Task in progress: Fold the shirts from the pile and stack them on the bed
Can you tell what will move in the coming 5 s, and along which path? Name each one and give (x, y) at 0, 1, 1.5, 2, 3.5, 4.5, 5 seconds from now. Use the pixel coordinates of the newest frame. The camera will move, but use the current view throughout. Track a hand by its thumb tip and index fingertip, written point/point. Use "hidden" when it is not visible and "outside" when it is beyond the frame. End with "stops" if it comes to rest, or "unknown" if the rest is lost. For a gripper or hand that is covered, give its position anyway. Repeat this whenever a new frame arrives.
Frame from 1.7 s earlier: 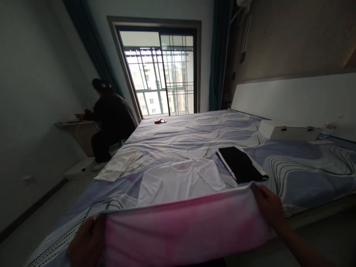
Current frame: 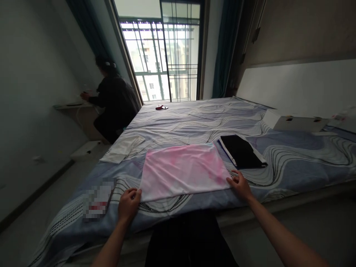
pink and white printed T-shirt: (182, 171) (184, 186) (182, 183) (181, 182) (184, 187) (182, 173) (181, 172)
left hand: (140, 190)/(140, 196) (130, 211)/(126, 215) (170, 172)/(168, 165) (160, 158)/(158, 153) (130, 224)/(141, 216) (145, 164)/(143, 166) (146, 162)/(144, 165)
right hand: (228, 178)/(231, 172) (236, 188)/(238, 186) (187, 173)/(189, 163) (199, 154)/(202, 148) (243, 203)/(231, 199) (216, 156)/(217, 159) (214, 154)/(218, 156)

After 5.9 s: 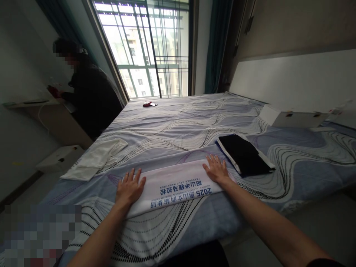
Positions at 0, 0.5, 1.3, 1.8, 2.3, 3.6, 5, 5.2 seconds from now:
pink and white printed T-shirt: (174, 187) (170, 186) (174, 188) (174, 184) (195, 188) (169, 200) (172, 195) (172, 196)
left hand: (144, 177)/(140, 169) (116, 200)/(113, 186) (125, 216)/(133, 204) (117, 212)/(115, 202) (118, 214)/(118, 201) (130, 219)/(131, 199) (165, 185)/(161, 174) (159, 191)/(155, 179)
right hand: (204, 164)/(207, 156) (221, 166)/(224, 160) (185, 199)/(189, 182) (229, 179)/(237, 180) (248, 177)/(248, 175) (154, 228)/(143, 211) (179, 179)/(184, 167) (184, 186)/(190, 172)

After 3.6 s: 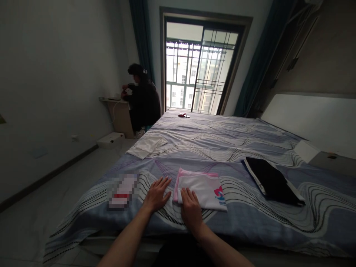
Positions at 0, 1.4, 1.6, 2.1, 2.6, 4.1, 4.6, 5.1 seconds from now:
pink and white printed T-shirt: (200, 190) (200, 189) (200, 189) (200, 188) (200, 187) (241, 229) (298, 198) (277, 173)
left hand: (170, 193)/(172, 179) (196, 179)/(194, 170) (192, 181)/(189, 172) (182, 201)/(188, 196) (180, 201)/(186, 199) (218, 206)/(218, 210) (275, 164)/(272, 165) (251, 170)/(249, 164)
right hand: (186, 205)/(180, 190) (208, 179)/(212, 171) (211, 185)/(217, 176) (217, 191)/(223, 182) (217, 189)/(223, 182) (259, 244)/(256, 250) (318, 212)/(315, 222) (275, 182)/(279, 183)

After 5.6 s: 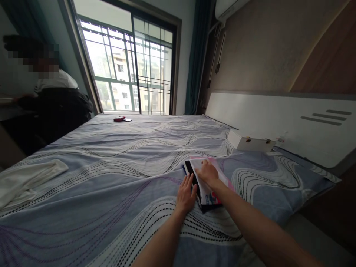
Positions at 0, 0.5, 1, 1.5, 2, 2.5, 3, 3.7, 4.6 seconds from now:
plain white T-shirt: (29, 182) (29, 182) (29, 182) (29, 182) (29, 182) (29, 182) (29, 182) (29, 182) (14, 194)
left hand: (196, 186)/(194, 175) (195, 186)/(193, 176) (196, 188)/(193, 176) (199, 191)/(195, 177) (200, 192)/(201, 184) (205, 200)/(200, 186) (203, 202)/(199, 184) outside/(107, 239) (2, 204)/outside
right hand: (199, 169)/(204, 165) (194, 166)/(194, 166) (192, 165)/(191, 165) (189, 160)/(193, 156) (192, 171)/(197, 162) (188, 167)/(195, 158) (198, 180)/(204, 171) outside/(135, 233) (98, 248)/(112, 217)

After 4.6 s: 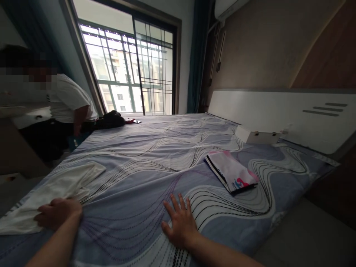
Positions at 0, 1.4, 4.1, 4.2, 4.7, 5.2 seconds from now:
plain white T-shirt: (56, 194) outside hidden hidden hidden outside
left hand: (67, 199)/(56, 201) outside/(140, 255) outside outside (156, 266)/(156, 265) unknown
right hand: (163, 224)/(164, 202) (189, 231)/(185, 234) (223, 220)/(221, 212) (224, 223)/(223, 213) (250, 236)/(243, 231) (214, 207)/(212, 204)

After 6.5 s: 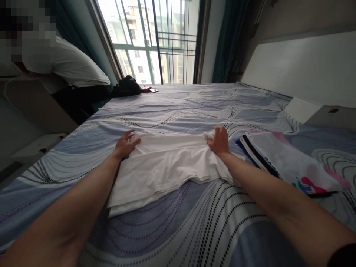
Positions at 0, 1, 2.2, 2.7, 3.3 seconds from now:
plain white T-shirt: (170, 167) (177, 172) (165, 258) outside outside
right hand: (208, 137)/(212, 129) (230, 185)/(226, 182) (264, 238)/(257, 226) unknown

